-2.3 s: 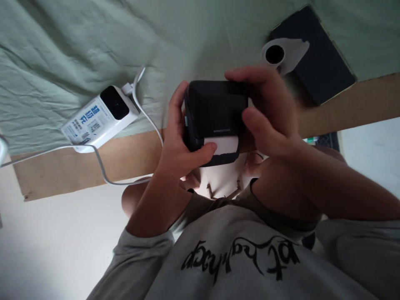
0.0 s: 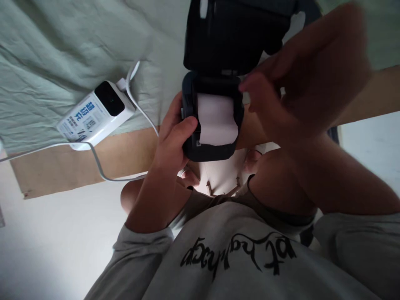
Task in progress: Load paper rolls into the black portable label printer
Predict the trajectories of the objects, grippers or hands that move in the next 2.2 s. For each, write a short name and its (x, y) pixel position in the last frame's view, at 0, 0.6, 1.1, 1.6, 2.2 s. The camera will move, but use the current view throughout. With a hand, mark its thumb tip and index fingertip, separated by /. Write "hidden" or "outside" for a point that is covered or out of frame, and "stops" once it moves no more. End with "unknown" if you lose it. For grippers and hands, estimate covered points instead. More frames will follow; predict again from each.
thick white paper roll with narrow core: (216, 117) (248, 101) (276, 88) (252, 88) (252, 88)
thin white paper roll with wide core: (294, 27) (294, 27) (294, 27) (294, 27) (276, 54)
left hand: (191, 116)/(200, 102) (198, 119)/(203, 108) (190, 116)/(193, 103) stops

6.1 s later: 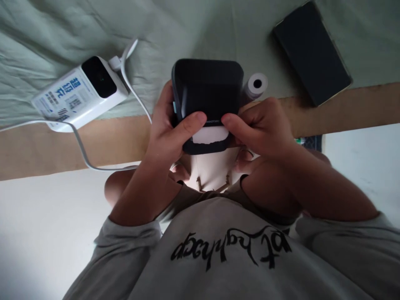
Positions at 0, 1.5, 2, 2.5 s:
black portable label printer: (207, 104) (203, 97) (207, 97) (210, 97)
thin white paper roll with wide core: (210, 135) (209, 114) (266, 80) (309, 54)
left hand: (200, 118)/(191, 87) (179, 95)/(194, 91) unknown
right hand: (219, 119)/(244, 143) (222, 88)/(220, 83) unknown

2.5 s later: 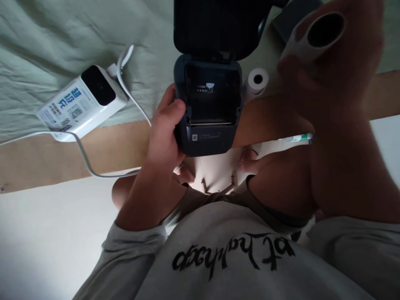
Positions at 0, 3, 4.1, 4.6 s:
black portable label printer: (208, 96) (209, 109) (206, 103) (207, 100)
thick white paper roll with narrow core: (256, 83) (216, 138) (211, 133) (212, 130)
thin white paper roll with wide core: (312, 42) (286, 48) stops
left hand: (177, 96)/(194, 88) (208, 120)/(190, 83) (163, 83)/(192, 82) (175, 94)/(190, 98)
right hand: (276, 69)/(288, 37) (222, 122)/(219, 67) (228, 126)/(221, 49) (229, 125)/(215, 48)

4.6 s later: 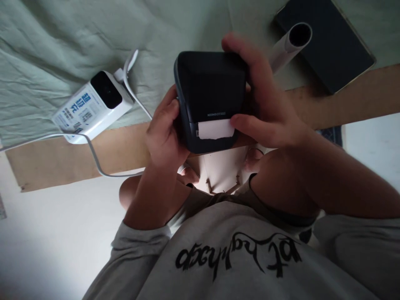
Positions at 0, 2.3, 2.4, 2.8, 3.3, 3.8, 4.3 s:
black portable label printer: (210, 100) (216, 98) (217, 98) (217, 97) (216, 98) (217, 98) (215, 93)
thick white paper roll with narrow core: (216, 129) (261, 85) stops
thin white paper roll with wide core: (289, 47) (289, 47) (289, 47) (292, 52) (289, 62) (299, 51) (239, 96)
left hand: (178, 95)/(193, 98) (193, 99)/(201, 84) unknown
right hand: (233, 124)/(217, 47) (264, 102)/(267, 67) (297, 81)/(296, 48) (285, 80)/(282, 35) (276, 82)/(277, 52) (288, 77)/(309, 4) (239, 115)/(238, 74)

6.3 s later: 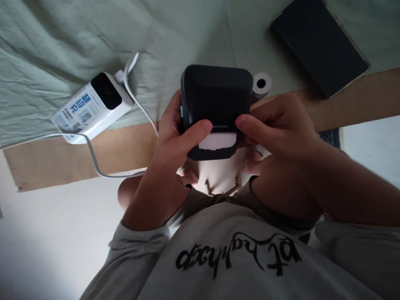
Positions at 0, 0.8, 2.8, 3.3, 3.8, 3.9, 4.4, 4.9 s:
black portable label printer: (216, 110) (212, 104) (209, 95) (212, 102) stops
thick white paper roll with narrow core: (261, 86) (261, 86) (261, 86) (261, 86) (261, 86) (261, 86) (259, 96) (281, 71)
thin white paper roll with wide core: (217, 141) (218, 134) (227, 123) (338, 25) (285, 49) stops
left hand: (208, 119)/(200, 96) (176, 106)/(195, 92) (194, 105)/(201, 98) (190, 107)/(200, 92) (193, 109)/(200, 93) (190, 109)/(198, 94) (190, 107)/(202, 95) (197, 111)/(203, 96)
right hand: (230, 121)/(256, 144) (228, 115)/(250, 137) (238, 121)/(233, 95) (298, 54)/(295, 31) (287, 74)/(305, 11) (285, 90)/(286, 53) (258, 118)/(244, 88) (254, 113)/(266, 58)

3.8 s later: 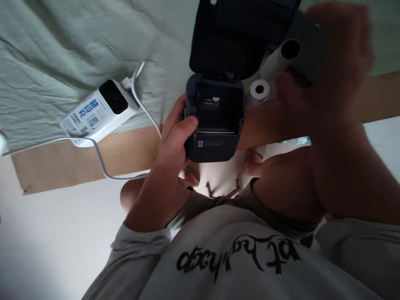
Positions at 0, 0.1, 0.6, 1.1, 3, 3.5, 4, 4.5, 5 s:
black portable label printer: (215, 107) (215, 107) (215, 107) (216, 106) (215, 117) (216, 118) (215, 117) (214, 117) (214, 114)
thick white paper roll with narrow core: (258, 92) (258, 92) (257, 101) (275, 80) (215, 146) (215, 144) (213, 144) (211, 144) (214, 138)
left hand: (196, 113)/(202, 98) (193, 114)/(200, 99) (194, 112)/(204, 101) (200, 115)/(206, 101) (210, 125)/(200, 97) (188, 106)/(201, 101) (182, 107)/(198, 104) (185, 103)/(197, 108) (176, 98)/(197, 94)
right hand: (283, 80)/(298, 25) (282, 96)/(281, 62) (257, 121)/(244, 93) (254, 117)/(264, 68) (222, 130)/(217, 81) (221, 129)/(218, 80) (223, 147)/(221, 80) (226, 135)/(228, 77) (227, 135)/(230, 89)

